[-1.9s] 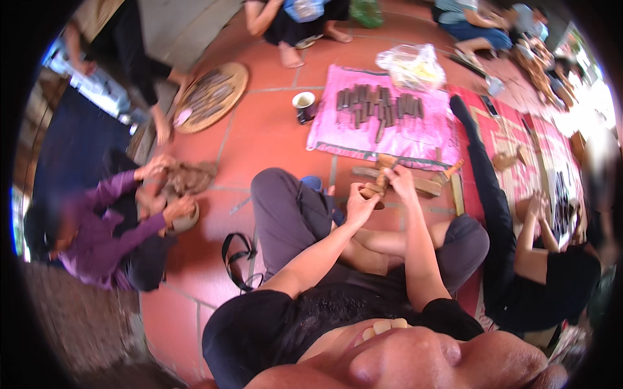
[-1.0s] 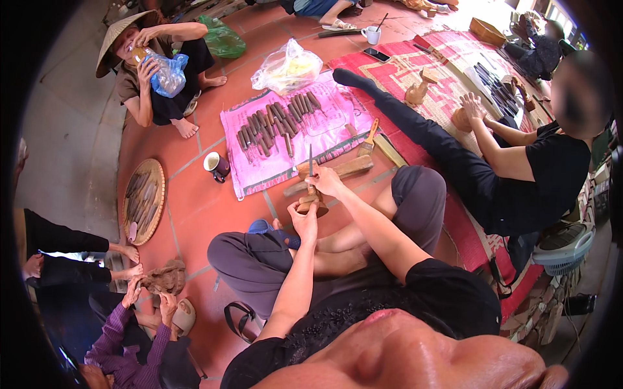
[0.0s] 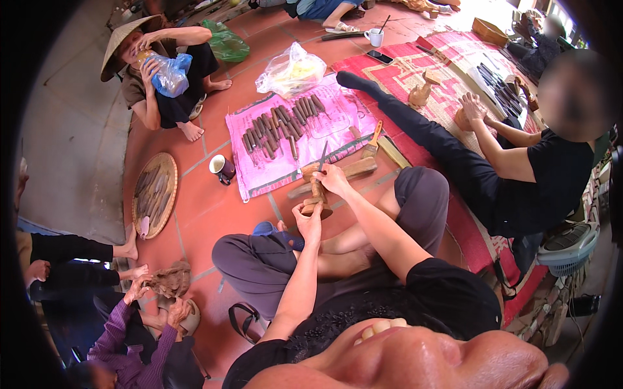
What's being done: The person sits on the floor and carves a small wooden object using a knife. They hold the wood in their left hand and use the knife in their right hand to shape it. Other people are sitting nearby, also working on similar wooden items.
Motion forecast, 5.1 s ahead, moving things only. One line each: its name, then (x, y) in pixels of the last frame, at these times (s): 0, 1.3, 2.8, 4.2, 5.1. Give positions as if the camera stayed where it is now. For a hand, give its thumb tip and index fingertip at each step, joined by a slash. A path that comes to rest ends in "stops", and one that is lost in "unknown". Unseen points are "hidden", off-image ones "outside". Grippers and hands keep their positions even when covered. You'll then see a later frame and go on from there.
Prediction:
left hand: (320, 203)/(305, 204) (324, 201)/(307, 203) (323, 202)/(307, 203) (206, 172)/(201, 168) (325, 213)/(313, 212)

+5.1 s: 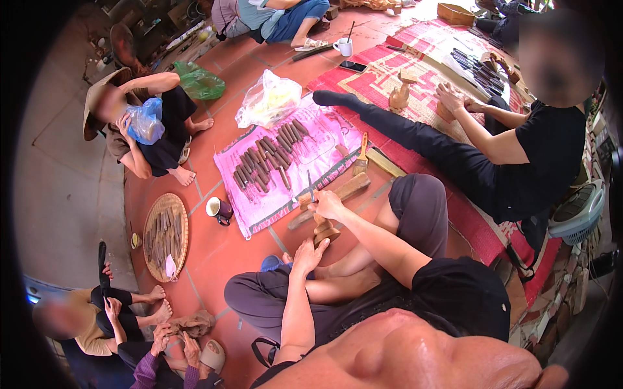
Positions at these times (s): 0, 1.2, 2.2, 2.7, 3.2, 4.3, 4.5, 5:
thin metal carving knife: (311, 189) (308, 192) (309, 191) (307, 192) (316, 191) (315, 191) (325, 181) (322, 177)
right hand: (309, 207)/(317, 200) (307, 213)/(312, 208) (307, 210)/(313, 203) (307, 210)/(311, 203) (312, 205)/(317, 201) (312, 204)/(317, 201) (316, 196)/(319, 193) (315, 194)/(320, 196)

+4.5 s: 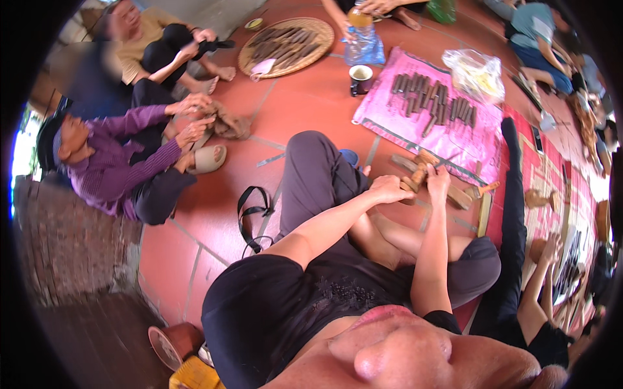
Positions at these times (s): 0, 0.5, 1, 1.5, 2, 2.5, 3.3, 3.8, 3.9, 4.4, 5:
thin metal carving knife: (443, 165) (445, 161) (436, 164) (426, 167) (435, 158) (440, 161) (440, 160) (442, 162) (428, 160) (433, 156) (429, 159)
left hand: (411, 197)/(394, 192) (411, 198)/(396, 193) (410, 196)/(399, 190) (410, 196)/(400, 187) (407, 195)/(397, 185) (408, 195)/(398, 186) (404, 187)/(398, 179) (403, 185)/(399, 178) (402, 184)/(398, 178) (403, 186)/(398, 179) (405, 191)/(397, 180)
right hand: (426, 164)/(429, 166) (428, 163)/(427, 168) (425, 164)/(424, 167) (418, 167)/(420, 171) (418, 164)/(422, 171) (424, 164)/(426, 170) (421, 163)/(421, 166) (421, 162)/(419, 163) (416, 164)/(416, 163) (416, 162)/(419, 166) (415, 165)/(419, 168)

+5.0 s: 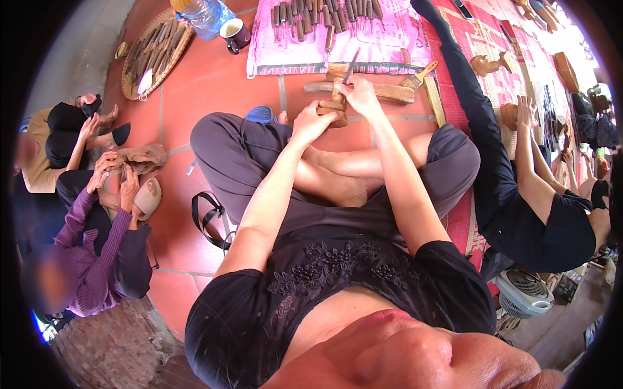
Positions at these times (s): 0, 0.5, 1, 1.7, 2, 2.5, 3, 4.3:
small carved wooden figure: (337, 95) (341, 94) (341, 96) (337, 95) (329, 95) stops
left hand: (338, 114)/(326, 106) (350, 118)/(328, 107) (353, 122)/(330, 108) (336, 113)/(327, 106) (324, 108)/(315, 98) (321, 107)/(305, 95) (322, 106)/(302, 98) (327, 107)/(309, 100)
right hand: (338, 82)/(344, 83) (341, 80)/(351, 81) (341, 84)/(349, 82) (337, 80)/(348, 80) (333, 80)/(339, 83) (331, 77)/(332, 77) (331, 71)/(330, 70) (334, 80)/(338, 75)

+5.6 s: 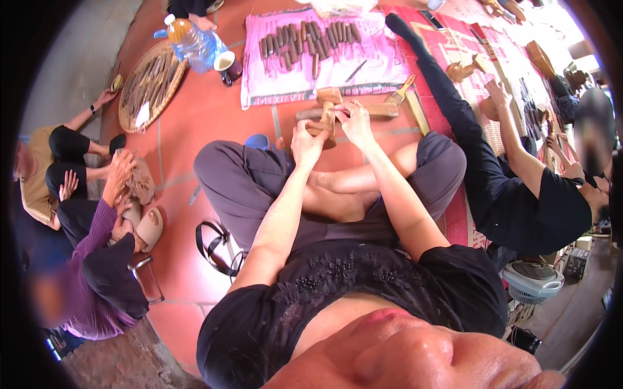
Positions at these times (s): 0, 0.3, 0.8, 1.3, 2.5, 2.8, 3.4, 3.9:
right hand: (335, 115)/(335, 109) (325, 121)/(324, 114) (326, 111)/(326, 107) (321, 109)/(321, 109) (324, 113)/(325, 112) (323, 110)/(322, 114) (321, 121)/(320, 116) (323, 109)/(322, 108)

